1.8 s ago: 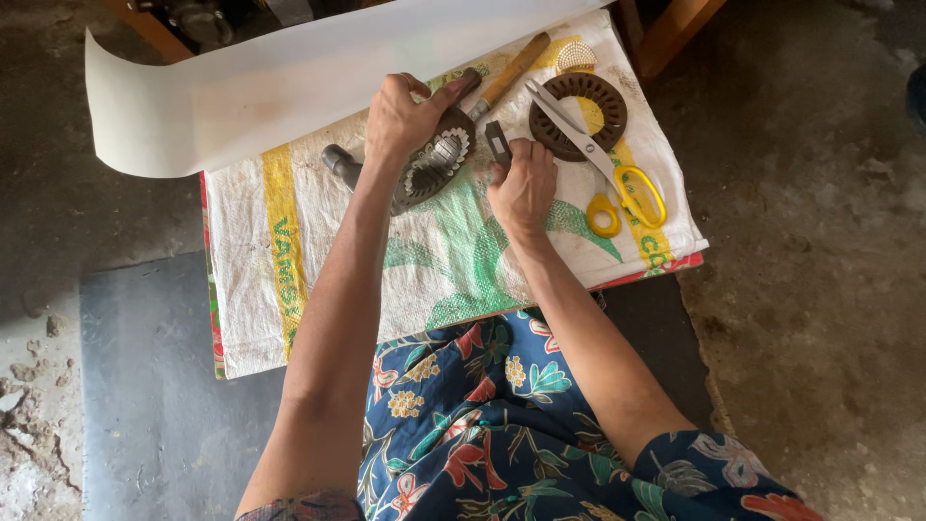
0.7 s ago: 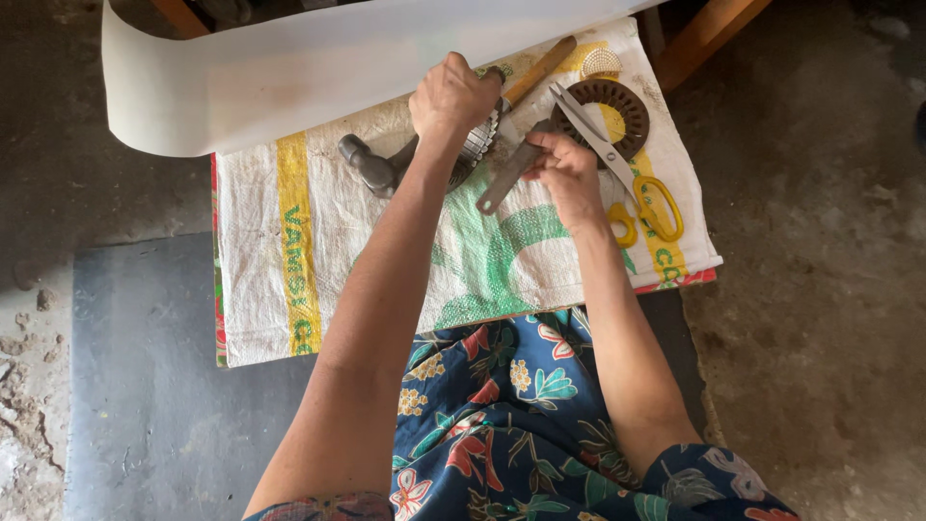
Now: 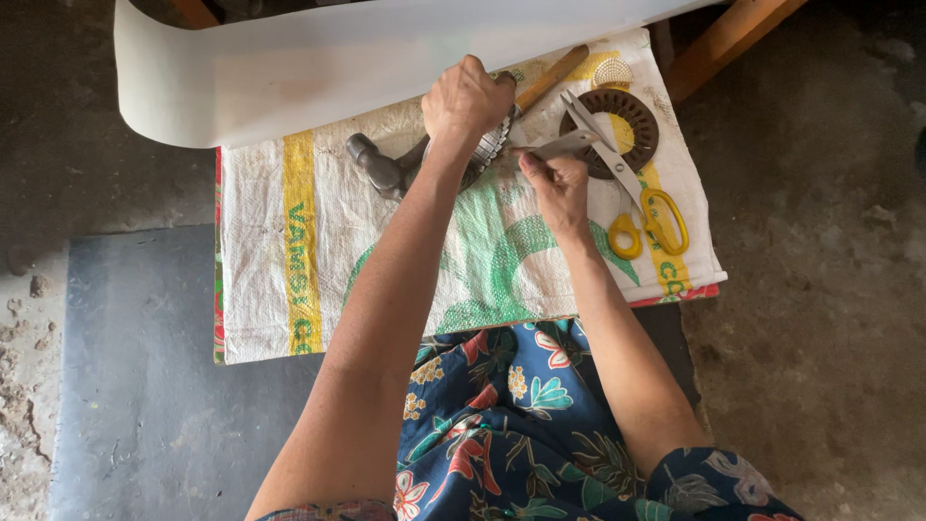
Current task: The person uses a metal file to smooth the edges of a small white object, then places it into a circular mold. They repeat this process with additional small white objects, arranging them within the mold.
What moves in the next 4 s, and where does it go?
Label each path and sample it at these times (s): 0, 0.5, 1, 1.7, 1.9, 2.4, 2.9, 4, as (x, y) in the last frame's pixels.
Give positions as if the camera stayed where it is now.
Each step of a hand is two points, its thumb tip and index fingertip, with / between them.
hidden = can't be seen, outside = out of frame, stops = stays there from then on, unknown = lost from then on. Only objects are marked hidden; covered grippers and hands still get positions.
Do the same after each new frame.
flat metal file: (557, 146) (556, 144) (549, 147) (550, 148) (550, 148) (549, 149) (548, 151) (524, 175)
right hand: (526, 161)/(518, 163) (505, 154)/(508, 151) (500, 157)/(502, 154) (501, 156)/(505, 154) (499, 157)/(503, 156) (499, 157)/(503, 155) (499, 159)/(501, 156) (493, 161)/(499, 171)

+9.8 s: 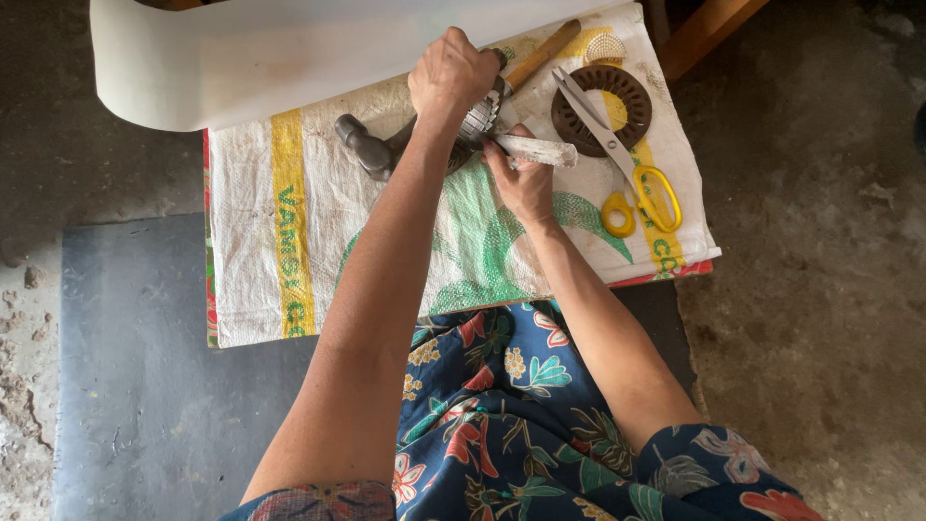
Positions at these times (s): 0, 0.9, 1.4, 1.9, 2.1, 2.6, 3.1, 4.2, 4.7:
flat metal file: (531, 148) (531, 147) (527, 151) (529, 152) (527, 151) (529, 151) (522, 155) (515, 163) (514, 163)

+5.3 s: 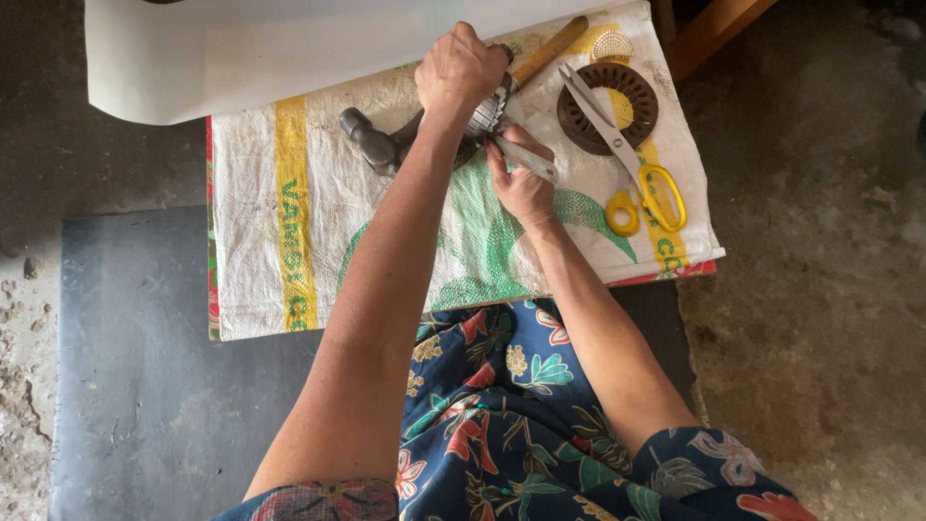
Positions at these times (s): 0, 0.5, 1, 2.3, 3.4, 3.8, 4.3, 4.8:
flat metal file: (522, 156) (527, 153) (528, 152) (530, 116) (533, 106) stops
right hand: (490, 139)/(495, 147) (491, 141)/(496, 143) (489, 141)/(496, 144) (494, 134)/(491, 136) stops

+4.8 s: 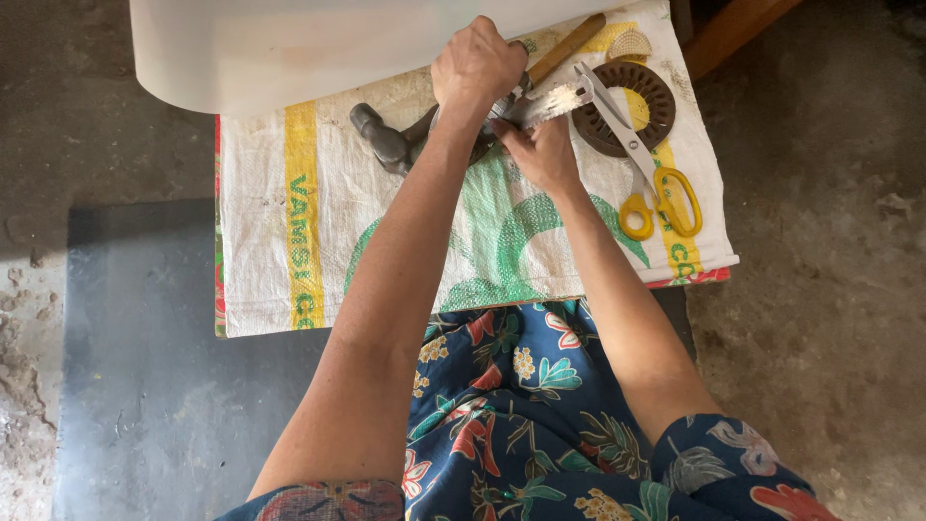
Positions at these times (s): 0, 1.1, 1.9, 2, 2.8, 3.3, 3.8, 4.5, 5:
flat metal file: (544, 106) (541, 99) (549, 120) (549, 122) (564, 127) (585, 133) (571, 147) (557, 148) (547, 151)
right hand: (498, 126)/(501, 132) (502, 135)/(497, 137) (500, 140)/(499, 148) (501, 138)/(499, 147) (509, 139)/(509, 148) (534, 139)/(533, 139) (519, 143)/(516, 140) (510, 148)/(511, 127) (506, 140)/(507, 124)

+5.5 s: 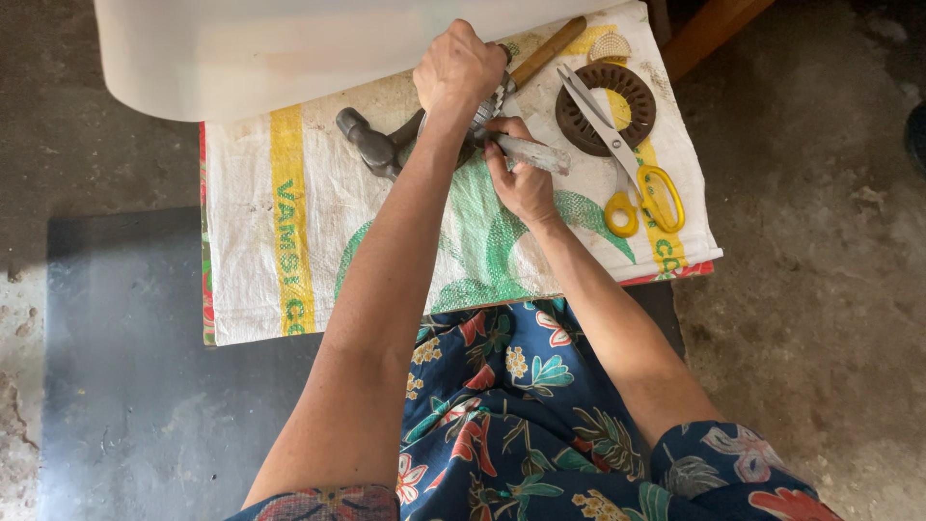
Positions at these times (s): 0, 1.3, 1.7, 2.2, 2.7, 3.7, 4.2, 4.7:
flat metal file: (527, 151) (524, 155) (519, 162) (529, 150) (534, 131) (553, 117) (538, 129) (554, 123)
slotted metal ring with white inserts: (463, 114) (463, 115) (464, 114) (463, 114) (462, 115) (457, 125) (456, 126) (449, 139)
left hand: (488, 48)/(469, 53) (486, 51)/(469, 55) (486, 49)/(470, 56) (485, 50)/(469, 59) (488, 51)/(470, 55) (514, 78)/(464, 66) (513, 89)/(464, 61) (494, 105)/(452, 81)
right hand: (490, 142)/(488, 127) (487, 143)/(484, 132) (488, 144)/(483, 136) (484, 147)/(478, 140) (490, 138)/(483, 133) (533, 113)/(510, 145) (539, 115)/(516, 147) (548, 110)/(526, 142)

